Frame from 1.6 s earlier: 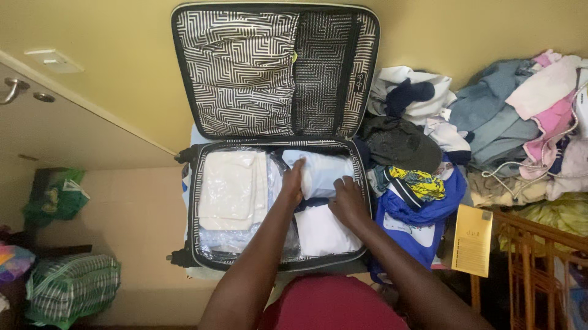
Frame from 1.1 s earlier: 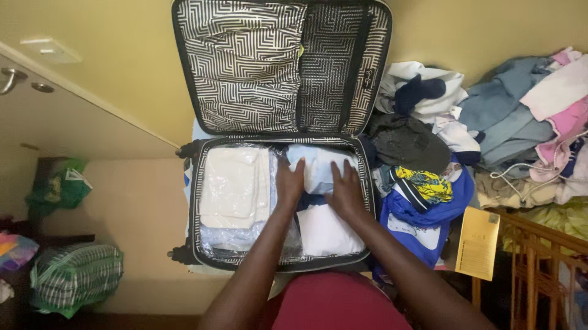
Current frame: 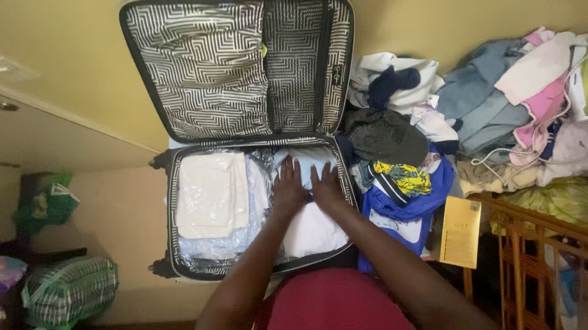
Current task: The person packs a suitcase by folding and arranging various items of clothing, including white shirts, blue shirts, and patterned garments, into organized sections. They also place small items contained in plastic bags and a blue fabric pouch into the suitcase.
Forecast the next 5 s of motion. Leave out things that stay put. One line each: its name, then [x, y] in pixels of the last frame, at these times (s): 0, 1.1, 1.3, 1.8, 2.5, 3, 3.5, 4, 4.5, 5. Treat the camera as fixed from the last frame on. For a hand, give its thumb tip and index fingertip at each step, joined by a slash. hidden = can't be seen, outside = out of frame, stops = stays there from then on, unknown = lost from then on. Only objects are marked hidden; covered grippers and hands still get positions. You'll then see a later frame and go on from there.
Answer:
white shirt: [404, 84] [404, 84] [404, 84] [404, 84] [404, 84] [396, 82] [413, 96] [382, 169] [349, 221] [287, 257]
navy blue socks: [391, 84] [391, 84] [391, 84] [391, 84] [369, 152] [391, 171] [396, 173] stops
left hand: [314, 195]/[293, 160] [304, 192]/[297, 168] [316, 182]/[314, 160] [381, 203]/[382, 194] [374, 176]/[366, 165] [383, 197]/[380, 178] [359, 162]/[366, 165] [371, 178]/[373, 179] [332, 195]/[331, 188] [245, 218]/[262, 202]
right hand: [316, 186]/[315, 166] [319, 236]/[318, 221] [337, 198]/[337, 193] [379, 124]/[377, 109] [388, 142]/[389, 146] [381, 110]/[390, 87] [424, 119]/[420, 99] [425, 174]/[392, 173] [362, 183]/[351, 169] [314, 218]/[310, 194]

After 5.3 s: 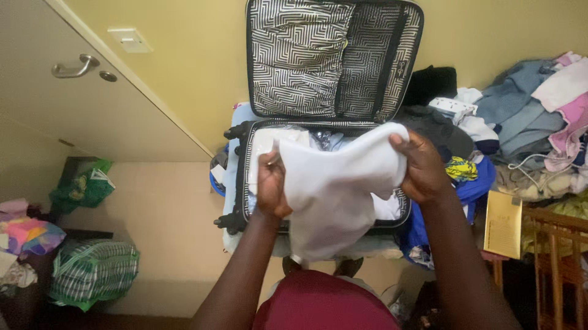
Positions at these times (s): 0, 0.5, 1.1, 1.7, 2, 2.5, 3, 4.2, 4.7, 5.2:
white shirt: [337, 185] [314, 204] [325, 180] [367, 157] [392, 152] [385, 159] [399, 122] [408, 90] [391, 93] [382, 60]
left hand: [295, 157]/[323, 151] [330, 192]/[339, 192] [254, 124]/[261, 118] [252, 119]/[236, 94] [254, 121]/[248, 97] [253, 163]/[255, 128] [239, 125]/[235, 116] [219, 94]/[214, 74] [184, 55]/[183, 59] [340, 29]/[337, 40]
right hand: [391, 138]/[379, 135] [372, 144]/[369, 158] [415, 150]/[413, 145] [480, 110]/[479, 114] [511, 87]/[503, 82] [479, 127]/[479, 126] [524, 75]/[520, 70] [551, 50]/[560, 51] [554, 27]/[557, 35] [399, 57]/[412, 36]

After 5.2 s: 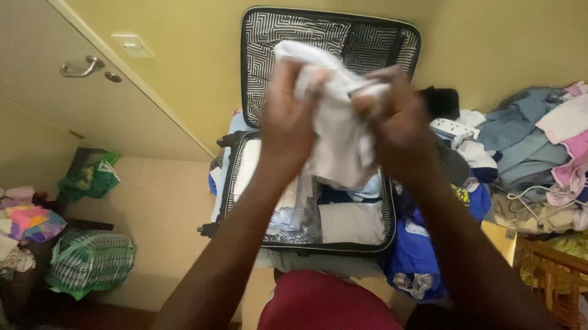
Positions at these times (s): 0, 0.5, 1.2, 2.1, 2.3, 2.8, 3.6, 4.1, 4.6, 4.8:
white shirt: [335, 110] [362, 161] [346, 131] [366, 150] [371, 157] [356, 188] [356, 177] [356, 164] [362, 160] [361, 173]
left hand: [306, 70]/[309, 77] [313, 155]/[307, 125] [283, 83]/[276, 82] [335, 167]/[329, 137] [323, 177]/[332, 156] [324, 173]/[332, 153] [328, 168]/[316, 131] [329, 169]/[327, 117] [325, 153]/[323, 135] [324, 137]/[325, 131]
right hand: [364, 102]/[382, 80] [392, 106]/[398, 81] [434, 94]/[440, 80] [411, 117]/[404, 106] [430, 102]/[423, 92] [401, 148]/[365, 153] [384, 183]/[395, 134] [390, 176]/[392, 131] [397, 161]/[401, 141] [415, 140]/[409, 126]

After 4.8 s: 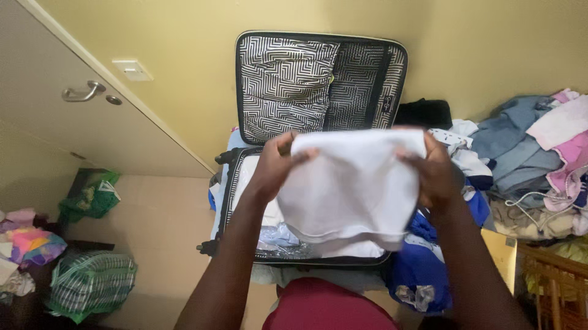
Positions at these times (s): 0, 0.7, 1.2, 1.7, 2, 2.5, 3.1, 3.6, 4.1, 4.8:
white shirt: [351, 185] [339, 190] [340, 178] [318, 190] [328, 187] [344, 201] [341, 193] [341, 185] [339, 186] [337, 179]
left hand: [313, 152]/[314, 145] [306, 180]/[311, 166] [308, 178]/[318, 174] [284, 188]/[306, 178] [299, 174]/[312, 172] [313, 194]/[313, 194] [321, 198]/[323, 195] [321, 185]/[324, 175] [320, 180]/[322, 173] [315, 163]/[316, 162]
right hand: [402, 151]/[397, 136] [368, 187]/[362, 177] [344, 190]/[346, 170] [348, 179]/[349, 170] [348, 185]/[353, 170] [361, 196]/[361, 190] [357, 206]/[367, 201] [360, 194]/[362, 178] [362, 179]/[361, 178] [362, 170]/[363, 167]

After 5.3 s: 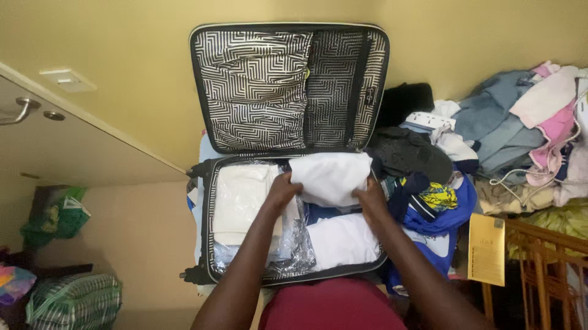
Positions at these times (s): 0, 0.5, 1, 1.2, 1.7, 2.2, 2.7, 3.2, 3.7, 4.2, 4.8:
navy blue socks: [413, 185] [413, 185] [413, 185] [413, 185] [413, 185] [413, 185] [413, 185] [413, 185] [413, 185] [408, 195] [397, 216]
left hand: [303, 185]/[304, 176] [310, 183]/[295, 174] [310, 176]/[295, 165] [311, 185]/[294, 167] [307, 169]/[298, 161] [324, 201]/[315, 172] [320, 193]/[314, 170] [340, 217]/[336, 194] [365, 245]/[363, 231] [413, 220]/[412, 207] [410, 217]/[409, 207]
right hand: [352, 191]/[359, 170] [344, 187]/[361, 176] [353, 171]/[365, 156] [350, 182]/[364, 160] [329, 190]/[338, 167] [336, 196]/[340, 168] [336, 205]/[338, 168] [348, 211]/[350, 200] [406, 216]/[411, 205] [410, 210]/[414, 194] [406, 182]/[404, 164]

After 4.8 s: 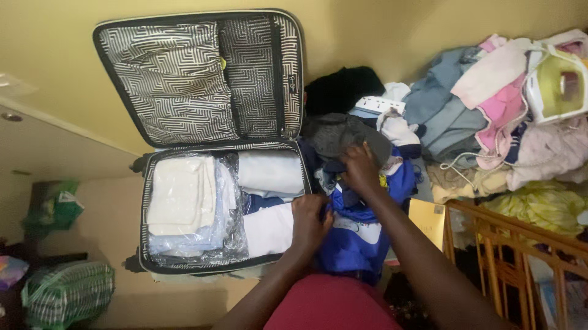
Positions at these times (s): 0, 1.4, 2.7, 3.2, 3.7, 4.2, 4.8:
navy blue socks: [325, 211] [308, 173] [352, 104] [331, 133] [323, 99] [336, 133] [336, 161]
dark gray cap: [347, 137] [341, 189] [366, 110] [358, 142] [363, 115] stops
yellow patterned garment: [379, 180] hidden [422, 129] [407, 130] [407, 166] [399, 128] [373, 130]
left hand: [330, 213]/[327, 202] [322, 173]/[325, 171] [359, 106]/[352, 105] [339, 137]/[337, 128] [334, 104]/[332, 99] [347, 141]/[334, 131] [338, 165]/[328, 154]
right hand: [346, 175]/[342, 158] [352, 182]/[351, 172] [431, 137]/[440, 134] [422, 134]/[426, 123] [430, 149]/[430, 146] [422, 109]/[429, 99] [379, 114]/[387, 102]

